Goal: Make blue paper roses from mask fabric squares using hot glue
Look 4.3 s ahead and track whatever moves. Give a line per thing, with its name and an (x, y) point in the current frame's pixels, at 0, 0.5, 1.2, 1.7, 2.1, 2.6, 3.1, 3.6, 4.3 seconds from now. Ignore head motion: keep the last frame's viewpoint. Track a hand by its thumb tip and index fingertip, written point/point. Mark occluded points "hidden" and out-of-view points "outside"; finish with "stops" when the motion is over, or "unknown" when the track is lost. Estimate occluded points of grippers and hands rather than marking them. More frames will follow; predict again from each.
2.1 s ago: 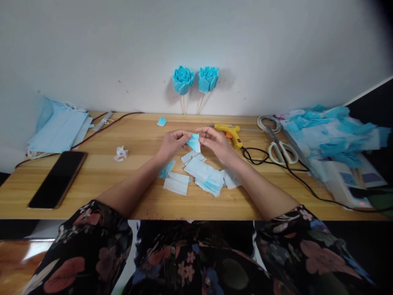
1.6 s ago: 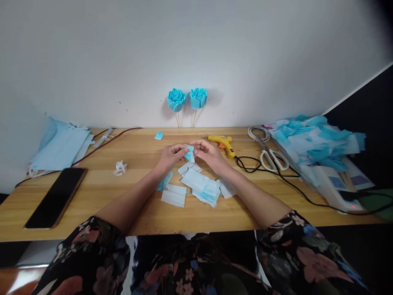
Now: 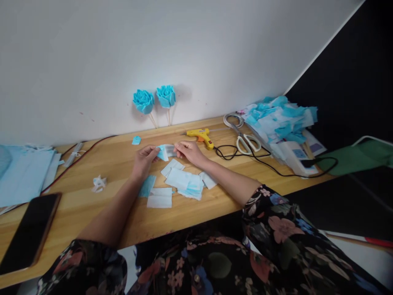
folded blue mask fabric petal: (163, 152) (161, 151) (162, 151) (165, 134) (166, 136) (166, 136) (163, 139) stops
left hand: (161, 148)/(159, 153) (160, 147)/(158, 153) (159, 146)/(159, 153) (163, 129)/(163, 136) (165, 131)/(164, 138) (164, 131)/(163, 137) (162, 134)/(161, 139) stops
right hand: (174, 143)/(175, 153) (173, 145)/(170, 149) (173, 144)/(176, 156) (175, 147)/(172, 149) (178, 146)/(175, 148) (177, 129)/(177, 141) (173, 128)/(169, 137) (167, 132)/(171, 143) (168, 135)/(171, 140)

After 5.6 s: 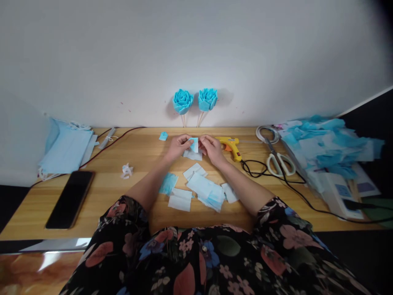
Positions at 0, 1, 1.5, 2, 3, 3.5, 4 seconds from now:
folded blue mask fabric petal: (194, 144) (194, 144) (194, 144) (195, 145) (193, 142) (189, 137) (190, 137)
left hand: (196, 140)/(192, 143) (195, 140)/(191, 141) (196, 140)/(192, 142) (197, 140)/(192, 145) (194, 138)/(190, 142) (190, 134)/(187, 139) (192, 135)/(189, 139)
right hand: (199, 137)/(198, 144) (197, 140)/(199, 146) (198, 139)/(200, 146) (198, 138)/(200, 144) (199, 137)/(196, 142) (197, 142)/(191, 139) (195, 143)/(192, 141)

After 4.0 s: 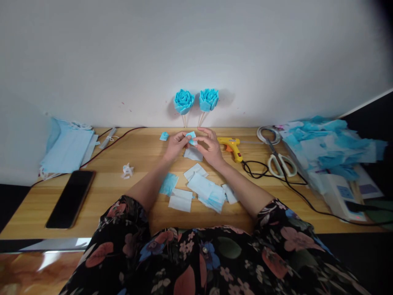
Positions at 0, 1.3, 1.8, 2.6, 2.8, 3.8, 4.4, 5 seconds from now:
right hand: (195, 144)/(193, 141) (195, 144)/(198, 128) stops

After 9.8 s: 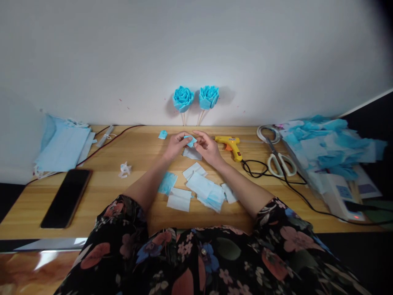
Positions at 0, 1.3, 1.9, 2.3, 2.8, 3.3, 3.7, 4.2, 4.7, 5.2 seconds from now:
folded blue mask fabric petal: (190, 141) (191, 141) (193, 138) stops
right hand: (193, 144)/(191, 133) (193, 143)/(193, 132) (196, 139)/(197, 130) stops

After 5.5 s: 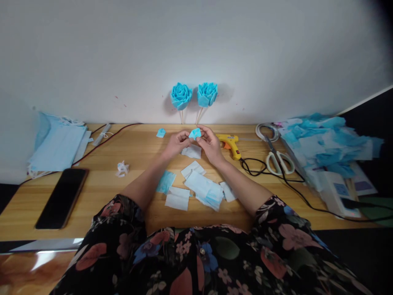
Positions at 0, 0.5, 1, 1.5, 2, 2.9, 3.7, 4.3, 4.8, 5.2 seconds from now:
left hand: (197, 140)/(190, 140) (197, 140)/(192, 141) (195, 139)/(189, 141) (196, 141)/(189, 143) (196, 142)/(190, 144) (197, 140)/(191, 141) (188, 130)/(186, 137) (193, 135)/(189, 140) (192, 133)/(188, 139) (188, 131)/(186, 137)
right hand: (196, 137)/(196, 127) (196, 136)/(197, 126) (199, 134)/(197, 127) (194, 138)/(195, 127) (196, 139)/(193, 130) (197, 135)/(198, 127) (194, 138)/(193, 131) (196, 136)/(195, 131) (196, 136)/(194, 131) (218, 120)/(216, 113)

